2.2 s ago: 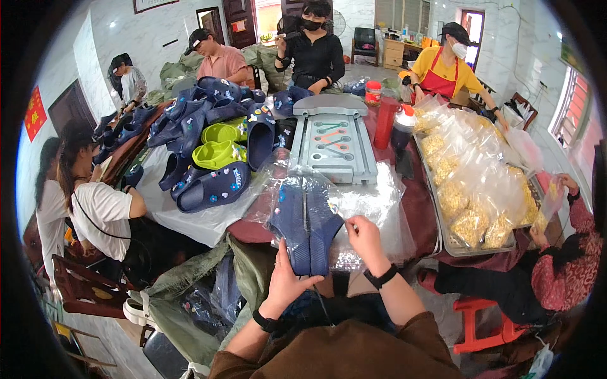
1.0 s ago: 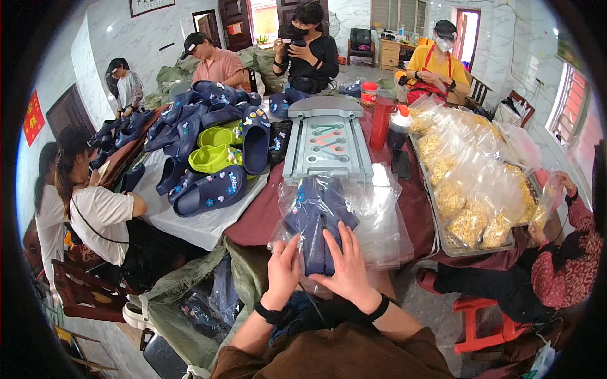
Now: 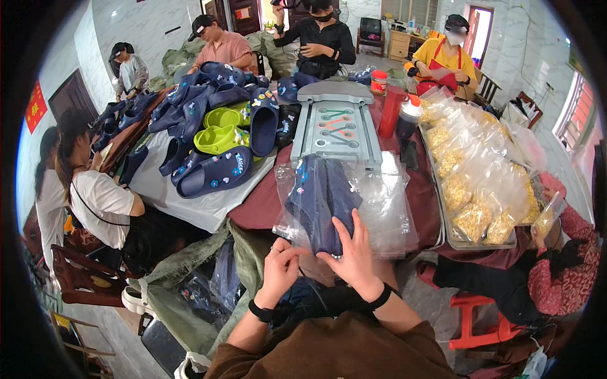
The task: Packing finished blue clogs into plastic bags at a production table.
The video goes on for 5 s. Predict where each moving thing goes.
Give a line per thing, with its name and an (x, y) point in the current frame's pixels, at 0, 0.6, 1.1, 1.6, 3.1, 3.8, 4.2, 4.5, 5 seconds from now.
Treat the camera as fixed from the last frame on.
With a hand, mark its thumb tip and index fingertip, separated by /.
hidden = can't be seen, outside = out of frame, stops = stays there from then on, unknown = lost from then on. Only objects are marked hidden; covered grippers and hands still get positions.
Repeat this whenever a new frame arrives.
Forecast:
pair of blue clogs in a clear plastic bag: (322, 203) (324, 191) (318, 208) (321, 201) (301, 193) stops
water bottle with white lid and orange flip cap: (408, 118) (408, 118) (411, 122) (427, 115) (300, 261) (287, 260) (292, 260) (303, 261) (298, 305)
left hand: (296, 256)/(305, 246) (337, 252)/(319, 228) (322, 280)/(312, 254) (320, 277)/(313, 251) (335, 292)/(293, 242) (327, 280)/(274, 240) (328, 272)/(280, 238) (329, 283)/(280, 240) (212, 278)/(239, 237)
right hand: (319, 256)/(338, 217) (396, 153)/(406, 142) (399, 124)/(419, 115) (419, 113)/(439, 113) (299, 281)/(295, 238) (278, 276)/(275, 244) (289, 248)/(289, 232) (302, 189)/(297, 207) (386, 216)/(351, 218)

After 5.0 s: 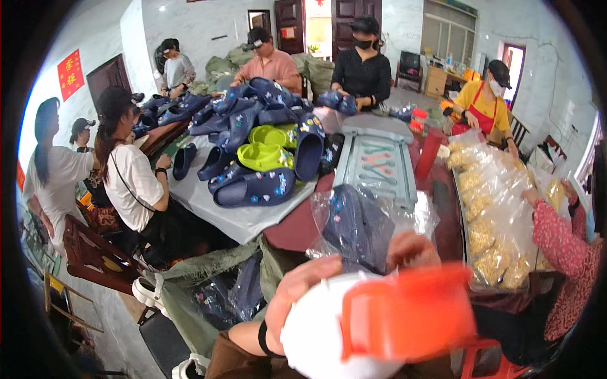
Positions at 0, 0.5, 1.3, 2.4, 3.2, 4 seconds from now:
water bottle with white lid and orange flip cap: (349, 322) (383, 335) outside outside (377, 306) (389, 333)
left hand: (264, 292)/(299, 257) (354, 369)/(302, 344) unknown
right hand: (425, 252)/(393, 251) (431, 266)/(420, 270) (440, 266)/(427, 267) (438, 268)/(424, 273) (424, 274)/(419, 280) (427, 276)/(423, 281)

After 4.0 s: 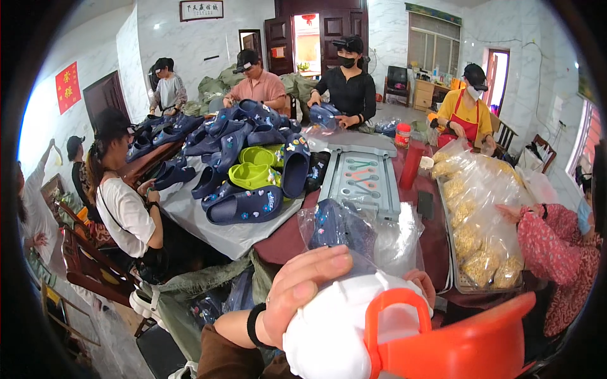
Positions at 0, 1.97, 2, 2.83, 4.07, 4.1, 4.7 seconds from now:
water bottle with white lid and orange flip cap: (353, 320) outside outside hidden (346, 307) (350, 304) (334, 294)
left hand: (343, 325)/(308, 279) (339, 374)/(289, 358) (340, 374)/(285, 361) outside (347, 340)/(339, 277) (352, 342)/(345, 276) (344, 331)/(321, 276)
right hand: (411, 281)/(407, 286) (412, 283)/(406, 283) (413, 284)/(407, 283) (409, 274)/(399, 281) (429, 311)/(410, 259) (427, 316)/(407, 252) (314, 323)/(318, 299)

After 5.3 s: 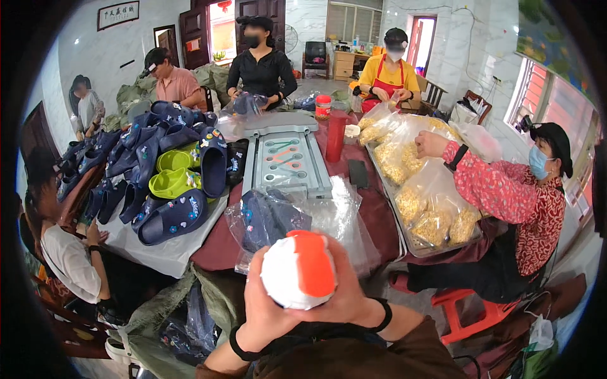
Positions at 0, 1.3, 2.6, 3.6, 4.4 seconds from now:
pair of blue clogs in a clear plastic bag: (271, 218) (271, 218) (269, 239) (187, 273) (180, 350)
water bottle with white lid and orange flip cap: (299, 272) (337, 152) stops
left hand: (317, 300)/(268, 249) (287, 306)/(271, 273) (302, 291)/(250, 263) (176, 308)/(150, 281) (222, 371)/(217, 372)
right hand: (291, 312)/(316, 232) (330, 157)/(348, 136) (288, 291)/(292, 258) (325, 258)/(323, 253) (324, 261)/(323, 254)

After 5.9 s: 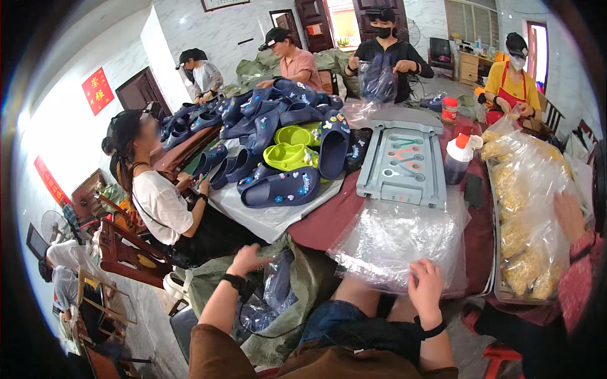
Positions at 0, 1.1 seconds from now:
navy blue clog with charms: (281, 189) (356, 196)
left hand: (272, 262)/(259, 250) (361, 209)/(349, 180)

